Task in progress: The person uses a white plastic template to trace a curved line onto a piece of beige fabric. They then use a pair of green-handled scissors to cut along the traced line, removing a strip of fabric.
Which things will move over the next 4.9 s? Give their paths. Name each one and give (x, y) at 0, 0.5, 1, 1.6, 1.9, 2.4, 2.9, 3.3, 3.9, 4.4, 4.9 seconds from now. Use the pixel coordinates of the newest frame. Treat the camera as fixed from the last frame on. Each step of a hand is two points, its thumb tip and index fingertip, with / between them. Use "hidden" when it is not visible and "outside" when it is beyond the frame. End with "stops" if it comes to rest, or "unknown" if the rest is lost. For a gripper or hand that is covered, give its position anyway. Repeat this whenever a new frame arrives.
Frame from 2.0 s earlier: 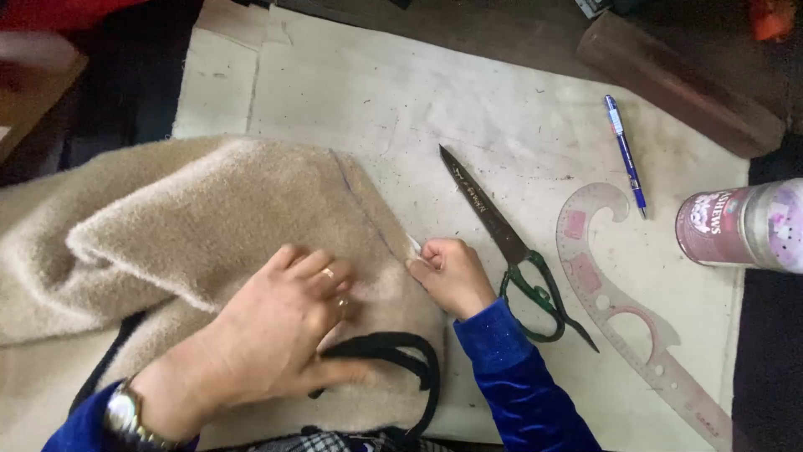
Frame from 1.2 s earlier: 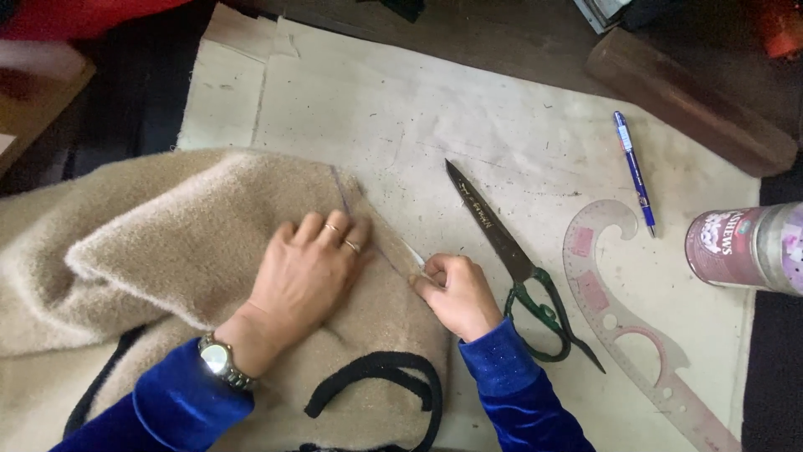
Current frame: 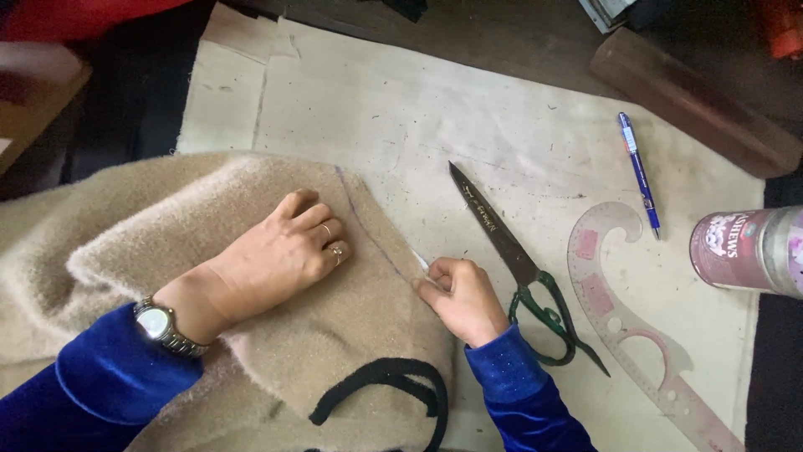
left hand: (331, 254)/(326, 255) (340, 271)/(343, 257) (356, 263)/(364, 233) (363, 269)/(371, 237) (362, 272)/(374, 233) (405, 278)/(408, 250) (418, 276)/(417, 266) (419, 272)/(418, 265) (419, 284)/(416, 271) (422, 288)/(417, 272) (424, 291)/(421, 273)
right hand: (424, 285)/(427, 290) (423, 284)/(427, 290) (426, 287)/(426, 289) (425, 285)/(426, 289) (423, 286)/(423, 289) (422, 288)/(423, 287) (420, 284)/(423, 286) (429, 287)/(426, 282) (445, 285)/(430, 280) (446, 317)/(440, 304) (439, 306)/(442, 311)

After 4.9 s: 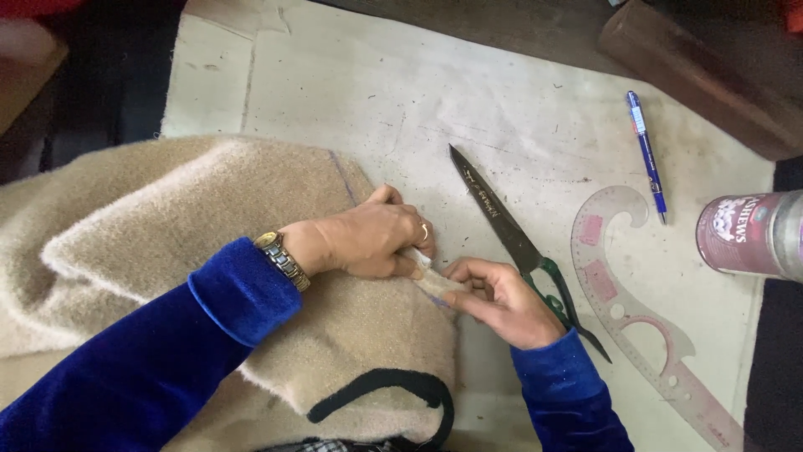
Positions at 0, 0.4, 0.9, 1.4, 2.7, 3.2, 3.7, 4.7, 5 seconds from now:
left hand: (425, 280)/(421, 262) (423, 283)/(417, 265) (425, 285)/(419, 268) (414, 281)/(412, 264) (398, 267)/(398, 263) (400, 271)/(406, 263) stops
right hand: (441, 295)/(443, 300) (444, 297)/(440, 292) (446, 312)/(444, 309) (483, 289)/(468, 280) (424, 333)/(430, 322) (422, 332)/(420, 330) (442, 311)/(443, 299) (427, 312)/(433, 300) (428, 320)/(428, 294)

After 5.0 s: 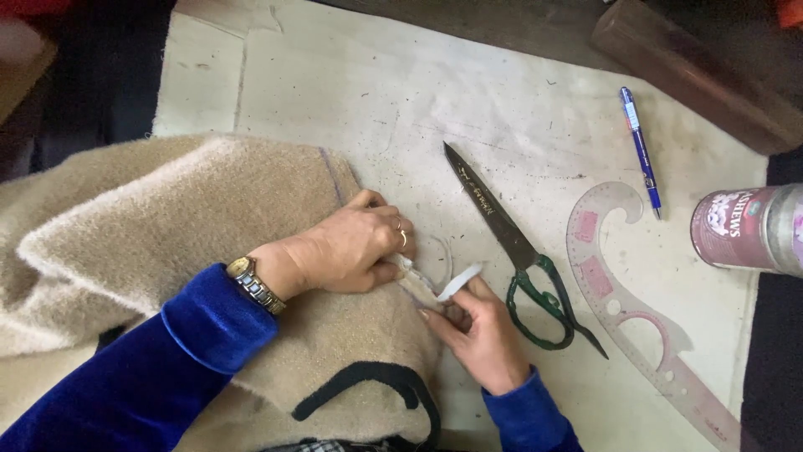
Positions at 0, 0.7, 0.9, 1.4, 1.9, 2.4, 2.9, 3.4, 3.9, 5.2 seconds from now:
beige fleece garment with black trim: (212, 286) (213, 287) (211, 289) (201, 294) (207, 288) (228, 281) stops
left hand: (393, 273)/(402, 264) (398, 278)/(393, 264) (398, 284)/(394, 271) (347, 303)/(335, 298) (371, 260)/(344, 270) (404, 246)/(395, 240) (397, 240)/(393, 226) (395, 234)/(389, 225) (383, 223)/(386, 224) (262, 161)/(261, 151)
right hand: (424, 321)/(424, 294) (429, 313)/(429, 321) (427, 326)/(443, 337) (397, 356)/(419, 341) (407, 324)/(411, 312) (428, 281)/(454, 309) (477, 276)/(490, 265) (407, 290)/(401, 262) (389, 305)/(390, 269) (386, 304)/(388, 267)

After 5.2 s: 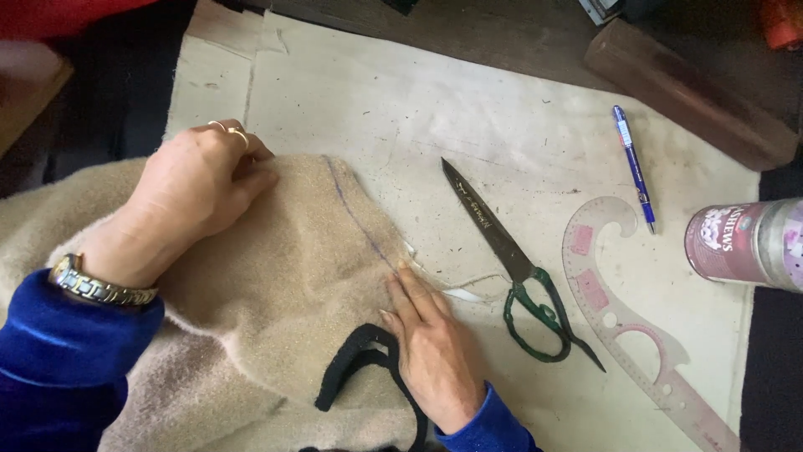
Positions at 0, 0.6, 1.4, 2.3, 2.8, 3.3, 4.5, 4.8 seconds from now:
left hand: (267, 175)/(265, 165) (290, 193)/(303, 161) (371, 228)/(367, 239) (349, 243)/(347, 245) (356, 278)/(333, 257) (376, 276)/(316, 254) (371, 218)/(352, 212) (348, 180)/(387, 180)

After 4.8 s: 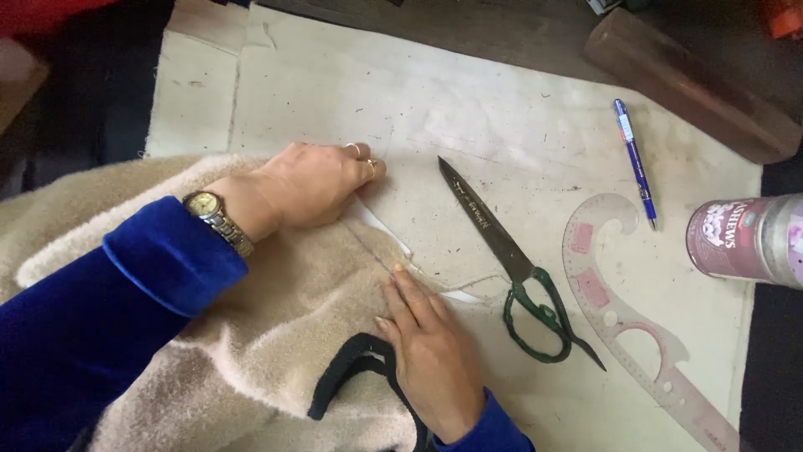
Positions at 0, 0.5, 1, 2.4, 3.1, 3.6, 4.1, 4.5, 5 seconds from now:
left hand: (340, 180)/(381, 178) (378, 254)/(379, 261) (354, 195)/(337, 184) (356, 208)/(335, 201) (356, 208)/(344, 195) (363, 207)/(367, 199) (384, 262)/(349, 262) (378, 304)/(368, 236) (370, 294)/(366, 234)

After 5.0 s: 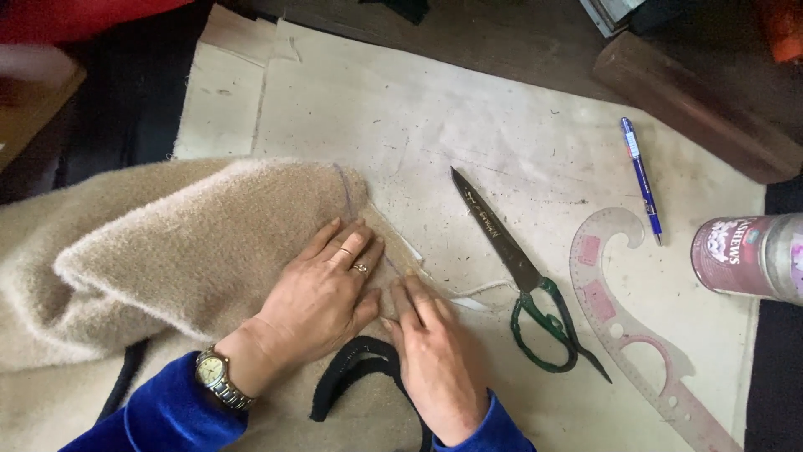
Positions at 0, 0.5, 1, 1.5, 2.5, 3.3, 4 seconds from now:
beige fleece garment with black trim: (230, 301) (230, 302) (230, 304) (227, 319) stops
left hand: (382, 298)/(380, 240) (354, 263)/(373, 245) (363, 249)/(362, 243) (384, 273)/(370, 242) (366, 274)/(365, 240) (379, 272)/(373, 236) (367, 273)/(374, 250)
right hand: (384, 323)/(394, 284) (368, 321)/(396, 286) (378, 319)/(398, 286) (384, 322)/(406, 339) (385, 319)/(395, 287) (381, 328)/(395, 288) (383, 328)/(395, 290)

